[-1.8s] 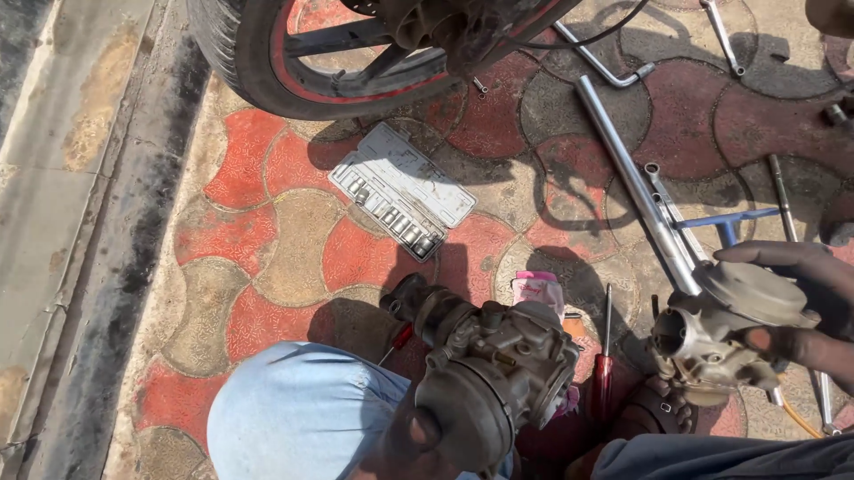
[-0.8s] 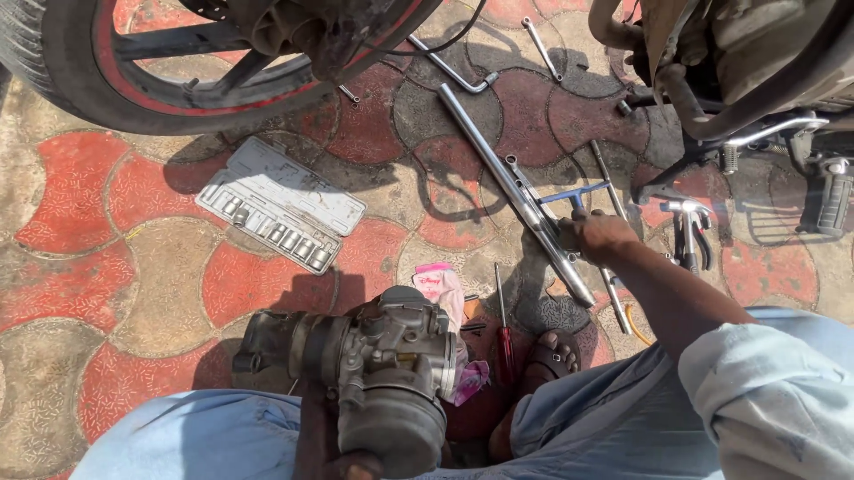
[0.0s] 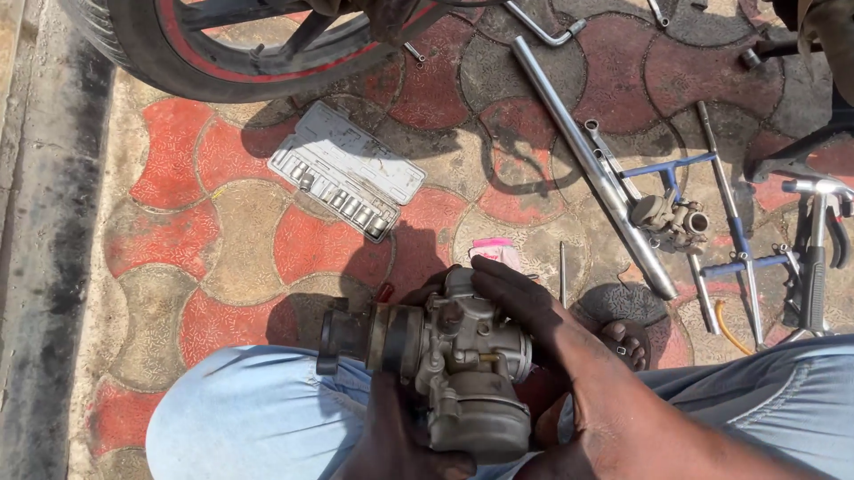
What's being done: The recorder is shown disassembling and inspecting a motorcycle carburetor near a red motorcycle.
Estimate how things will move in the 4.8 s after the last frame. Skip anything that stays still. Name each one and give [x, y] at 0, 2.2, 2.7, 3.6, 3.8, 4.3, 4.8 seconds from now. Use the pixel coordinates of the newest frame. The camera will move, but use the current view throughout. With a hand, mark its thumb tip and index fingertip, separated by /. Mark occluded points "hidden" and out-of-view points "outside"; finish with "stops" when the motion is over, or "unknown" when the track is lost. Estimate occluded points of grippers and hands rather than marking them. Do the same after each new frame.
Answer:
large carburetor with intake flange: [447, 357] [499, 423] [504, 407] [492, 310] [488, 305] [472, 305] [449, 315]
right hand: [506, 456]/[487, 279] outside/[548, 361] outside/[545, 339] [590, 289]/[496, 298] [584, 284]/[501, 307] [558, 280]/[484, 321] [508, 330]/[483, 281]

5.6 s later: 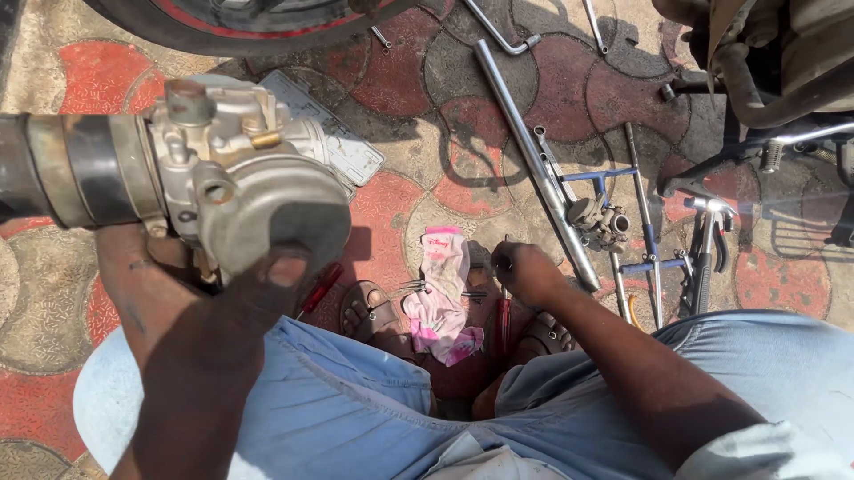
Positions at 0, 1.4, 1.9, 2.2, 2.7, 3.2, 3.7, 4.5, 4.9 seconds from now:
large carburetor with intake flange: [207, 176] [378, 168] [380, 169] [384, 177] [285, 134] [259, 118] [225, 139] [251, 131] [258, 147]
long red-handled screwdriver: [504, 301] [504, 301] [504, 301] [504, 301] [517, 301] [509, 196] [492, 233] [463, 270] [468, 269]
small cap screw: hidden [450, 195] [443, 194] [449, 199] [338, 106] [352, 122] [332, 140] [348, 157] [350, 172]
left hand: [297, 251]/[197, 150] [432, 243]/[355, 175] [431, 242]/[359, 177] [430, 239]/[357, 160] [354, 164]/[301, 131] [348, 169]/[223, 81] [334, 184]/[171, 63] [332, 186]/[160, 57] [335, 201]/[181, 68]
right hand: [498, 273]/[498, 262] [461, 205]/[462, 197] [450, 205]/[461, 195] [463, 196]/[475, 206] [506, 329]/[525, 320] [542, 235]/[547, 206] [533, 261]/[543, 229] [497, 288]/[493, 264] [485, 285]/[488, 264]

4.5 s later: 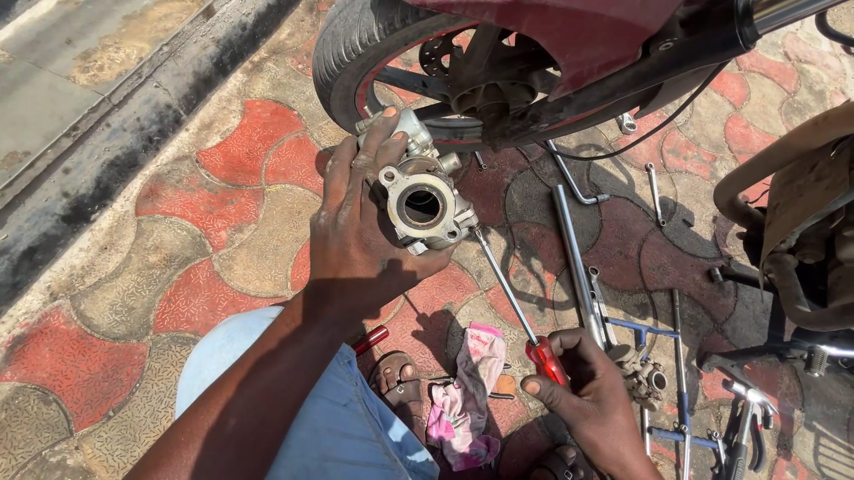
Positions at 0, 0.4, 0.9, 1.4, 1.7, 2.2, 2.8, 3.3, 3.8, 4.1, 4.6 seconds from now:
large carburetor with intake flange: [419, 193] [421, 204] [425, 203] [430, 207] stops
long red-handled screwdriver: [531, 337] [526, 344] [521, 342] [514, 352] [510, 347] [507, 353] [507, 348] [510, 360] stops
small cap screw: [475, 228] [474, 237] [471, 245] stops
left hand: [449, 245]/[396, 139] [448, 257]/[410, 148] [448, 262]/[415, 152] [448, 273]/[416, 154] [456, 267]/[411, 155] [456, 264]/[414, 156] [459, 266]/[410, 148] [454, 264]/[422, 157] [446, 271]/[422, 154] stops
right hand: [544, 371]/[540, 353] [529, 371]/[532, 356] [532, 361]/[528, 359] [534, 356]/[512, 370] [525, 360]/[509, 370] [530, 353]/[503, 382] [508, 368]/[507, 371] [518, 371]/[506, 379] [528, 364]/[514, 386] [512, 380]/[508, 386] [521, 373]/[510, 395]

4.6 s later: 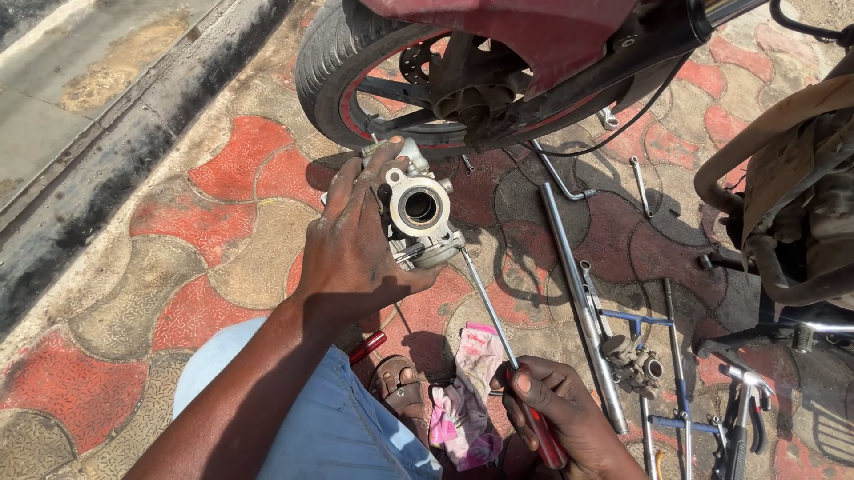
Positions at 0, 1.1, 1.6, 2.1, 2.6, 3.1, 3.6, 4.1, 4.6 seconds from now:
large carburetor with intake flange: [418, 208] [464, 283] [455, 261] [452, 272] [448, 292] [453, 292] [467, 303] [450, 279] [447, 297]
long red-handled screwdriver: [512, 360] [563, 372] [605, 393] [564, 374] [554, 371] [523, 372] [458, 394] [635, 356] [676, 365]
left hand: [434, 275]/[400, 161] [440, 296]/[458, 294] [416, 250]/[449, 239] [398, 246]/[456, 250] [400, 249]/[452, 271] [401, 250]/[455, 282] [445, 291]/[460, 295] [381, 243]/[462, 255] [417, 244]/[459, 284]
right hand: [519, 369]/[510, 392] [531, 379]/[512, 322] [575, 390]/[551, 328] [541, 392]/[530, 365] [529, 393]/[523, 391] [519, 401]/[521, 384] [478, 433]/[484, 404] [607, 355]/[600, 344] [647, 353]/[651, 334]

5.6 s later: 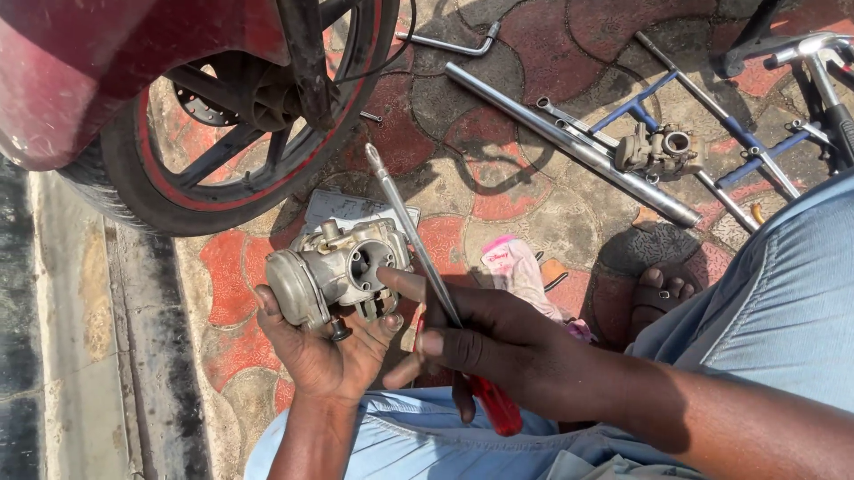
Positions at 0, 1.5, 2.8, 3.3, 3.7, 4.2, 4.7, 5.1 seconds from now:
large carburetor with intake flange: [339, 273] [328, 281] [322, 282] [318, 283] [376, 299] [380, 287] [400, 301] [404, 300]
long red-handled screwdriver: [451, 313] [459, 316] [479, 311] [512, 249] [501, 237] [610, 153] [552, 163] [560, 164]
left hand: [257, 301]/[333, 258] [243, 307]/[317, 258] [233, 315]/[305, 272] [221, 321]/[302, 264] [297, 298]/[382, 273] [300, 288]/[384, 259] [310, 292]/[402, 267] [323, 289]/[403, 272]
right hand: [435, 322]/[392, 288] [422, 341]/[395, 287] [428, 329]/[423, 314] [498, 261]/[475, 248] [479, 268]/[496, 236] [530, 192]/[559, 168] [506, 181]/[531, 164] [471, 208]/[501, 177]

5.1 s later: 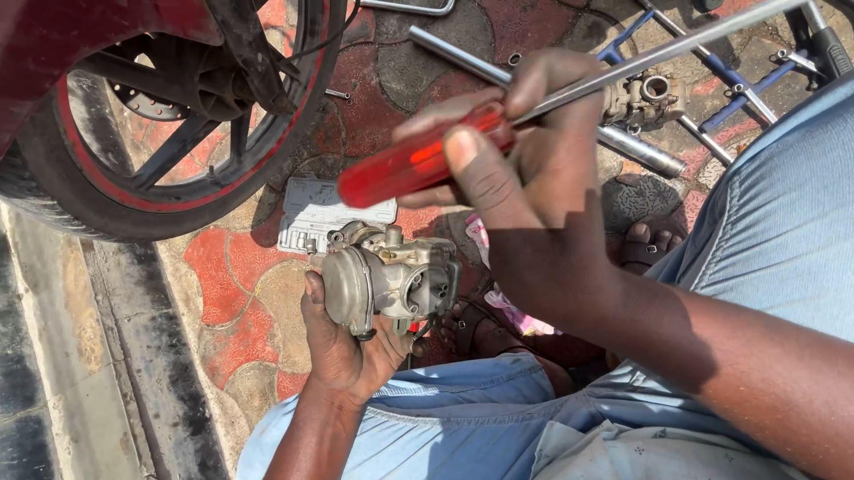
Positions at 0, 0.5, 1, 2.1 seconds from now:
large carburetor with intake flange: [387, 280] [361, 274] [313, 267] [310, 270]
long red-handled screwdriver: [523, 117] [524, 87] [436, 302] [448, 280]
left hand: [299, 275]/[385, 250] [276, 279]/[363, 248] [223, 304]/[308, 247] [218, 311]/[299, 249]
right hand: [427, 177]/[457, 138] [481, 129]/[492, 85] [417, 309]/[370, 285] [413, 282]/[372, 273]

